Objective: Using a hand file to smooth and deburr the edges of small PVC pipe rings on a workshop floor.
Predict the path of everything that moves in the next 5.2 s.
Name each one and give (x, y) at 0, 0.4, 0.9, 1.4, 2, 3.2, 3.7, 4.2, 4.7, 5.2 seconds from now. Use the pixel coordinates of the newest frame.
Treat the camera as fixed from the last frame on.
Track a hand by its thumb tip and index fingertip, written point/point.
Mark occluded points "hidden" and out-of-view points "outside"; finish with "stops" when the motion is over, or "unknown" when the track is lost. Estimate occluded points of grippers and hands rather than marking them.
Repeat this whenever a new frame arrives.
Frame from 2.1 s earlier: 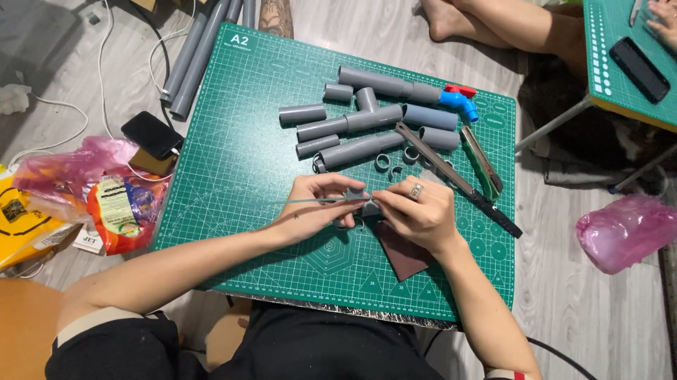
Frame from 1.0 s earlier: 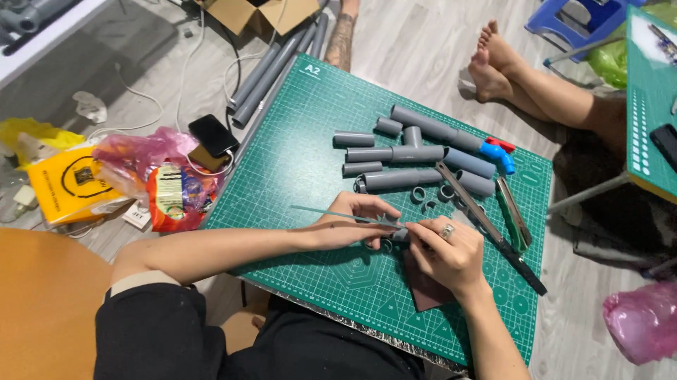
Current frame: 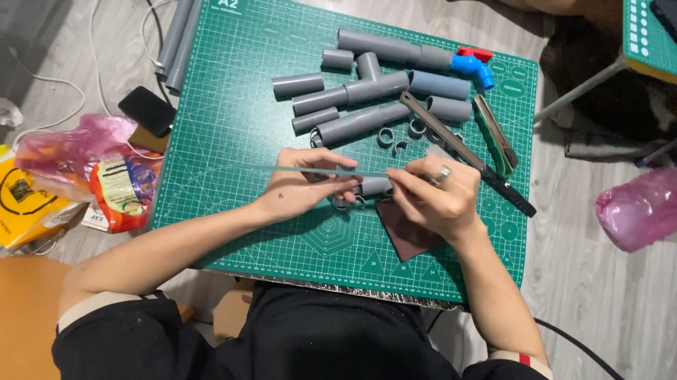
thin green hacksaw blade: (317, 171) (316, 168) (303, 172) (320, 161) (315, 165) (569, 148) (580, 158) (627, 162) (601, 141) (583, 151)
small table with green A2 cutting mat: (351, 146) (351, 146) (351, 146) (351, 146) (351, 146) (362, 145) (358, 150) (369, 146) (362, 148) (361, 154)
left hand: (355, 183)/(357, 166) (352, 182)/(354, 162) (354, 182)/(357, 164) (352, 181)/(354, 157) (350, 176)/(354, 153) (186, 110)/(202, 107) (185, 105)/(196, 98) (177, 85)/(192, 89) (179, 102)/(193, 103) (186, 109)/(202, 120)
right hand: (396, 173)/(396, 175) (397, 173)/(394, 174) (378, 175)/(375, 177) (401, 168)/(400, 170) (396, 168)/(392, 172) (532, 189)/(525, 191) (543, 193)/(536, 196) (537, 235)/(531, 236) (546, 246)/(540, 246) (536, 200)/(531, 200)

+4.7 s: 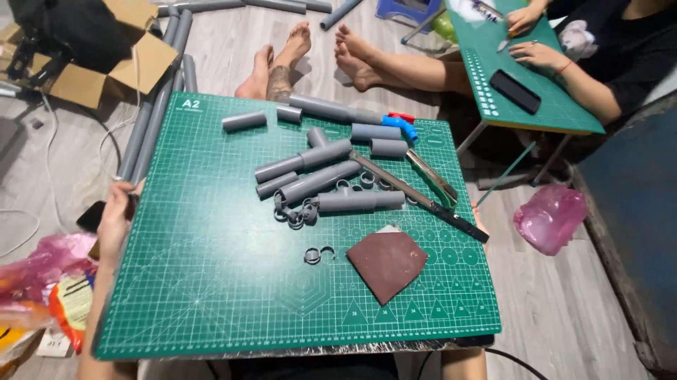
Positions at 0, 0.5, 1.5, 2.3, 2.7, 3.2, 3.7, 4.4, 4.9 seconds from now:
thin green hacksaw blade: (505, 173) (494, 182) hidden (277, 232) (278, 228) (275, 228) (273, 230) (261, 214) (260, 224)
small gray PVC ring: hidden hidden (296, 221) (302, 232) (299, 232) (305, 232) (298, 229) (282, 215) (292, 223)
small table with green A2 cutting mat: (309, 207) (311, 212) (297, 225) stops
left hand: (117, 189)/(133, 189) (124, 194)/(142, 203) (297, 223)/(304, 209) (310, 241)/(308, 202) (310, 239)/(302, 215) (313, 242)/(308, 221) (306, 239)/(303, 219) (291, 222)/(286, 205) (302, 230)/(296, 214)
right hand: (495, 272)/(490, 273) (473, 231)/(470, 232) (439, 210)/(424, 206) (345, 233)/(334, 233) (343, 237)/(330, 235) (345, 238)/(329, 236) (348, 237)/(334, 230) (357, 225)/(344, 222) (352, 228)/(342, 225)

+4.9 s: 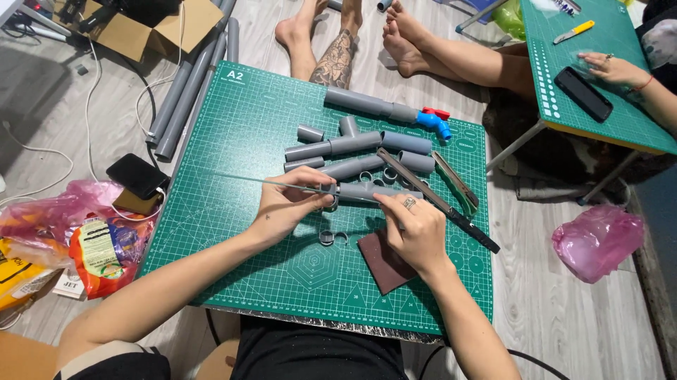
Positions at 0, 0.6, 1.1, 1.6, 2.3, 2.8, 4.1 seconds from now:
thin green hacksaw blade: (296, 187) (304, 196) (315, 199) (323, 196) (288, 179) (293, 172) (291, 182)
small gray PVC ring: (328, 189) (332, 196) (339, 200) (331, 196) (326, 192) stops
left hand: (337, 197)/(333, 181) (340, 204)/(338, 190) (348, 210)/(345, 195) (339, 205)/(336, 190) (338, 200)/(334, 182) (331, 192)/(329, 173) (331, 192)/(331, 179)
right hand: (385, 201)/(375, 196) (381, 204)/(377, 208) (380, 207)/(375, 213) (389, 207)/(383, 211) (381, 208)/(373, 216) (377, 211)/(373, 217) (376, 201)/(375, 194)

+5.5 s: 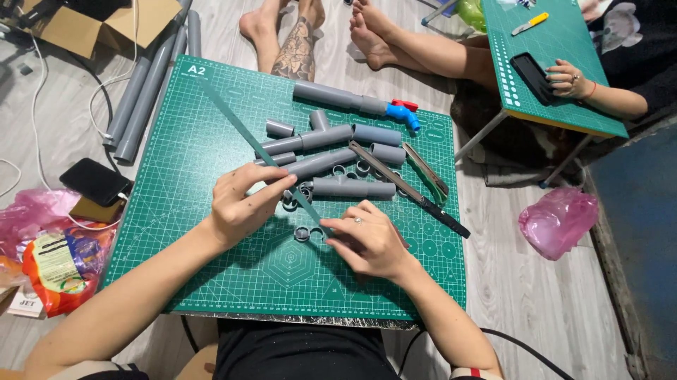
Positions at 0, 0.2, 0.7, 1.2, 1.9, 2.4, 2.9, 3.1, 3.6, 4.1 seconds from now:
thin green hacksaw blade: (262, 154) (263, 152) (307, 115) (277, 146) (268, 168) (269, 186) (280, 199) (281, 198) (295, 201) (286, 187)
small gray PVC ring: (288, 177) (287, 174) (293, 180) (303, 188) (313, 200) (322, 206) (325, 220) (325, 219) (325, 215) (313, 196)
left hand: (279, 173)/(299, 178) (279, 171)/(296, 174) (301, 185)/(294, 162) (309, 201)/(305, 179) (313, 213)/(317, 187) (323, 213)/(323, 203) (324, 231)/(328, 222) (325, 230)/(328, 222) (325, 225)/(327, 219) (317, 212)/(316, 179)
right hand: (327, 235)/(319, 218) (334, 230)/(318, 227) (352, 217)/(340, 205) (339, 221)/(326, 203) (348, 219)/(343, 211) (344, 220)/(335, 209) (346, 229)/(352, 231) (346, 231)/(353, 233) (350, 222)/(347, 217) (353, 217)/(349, 213)

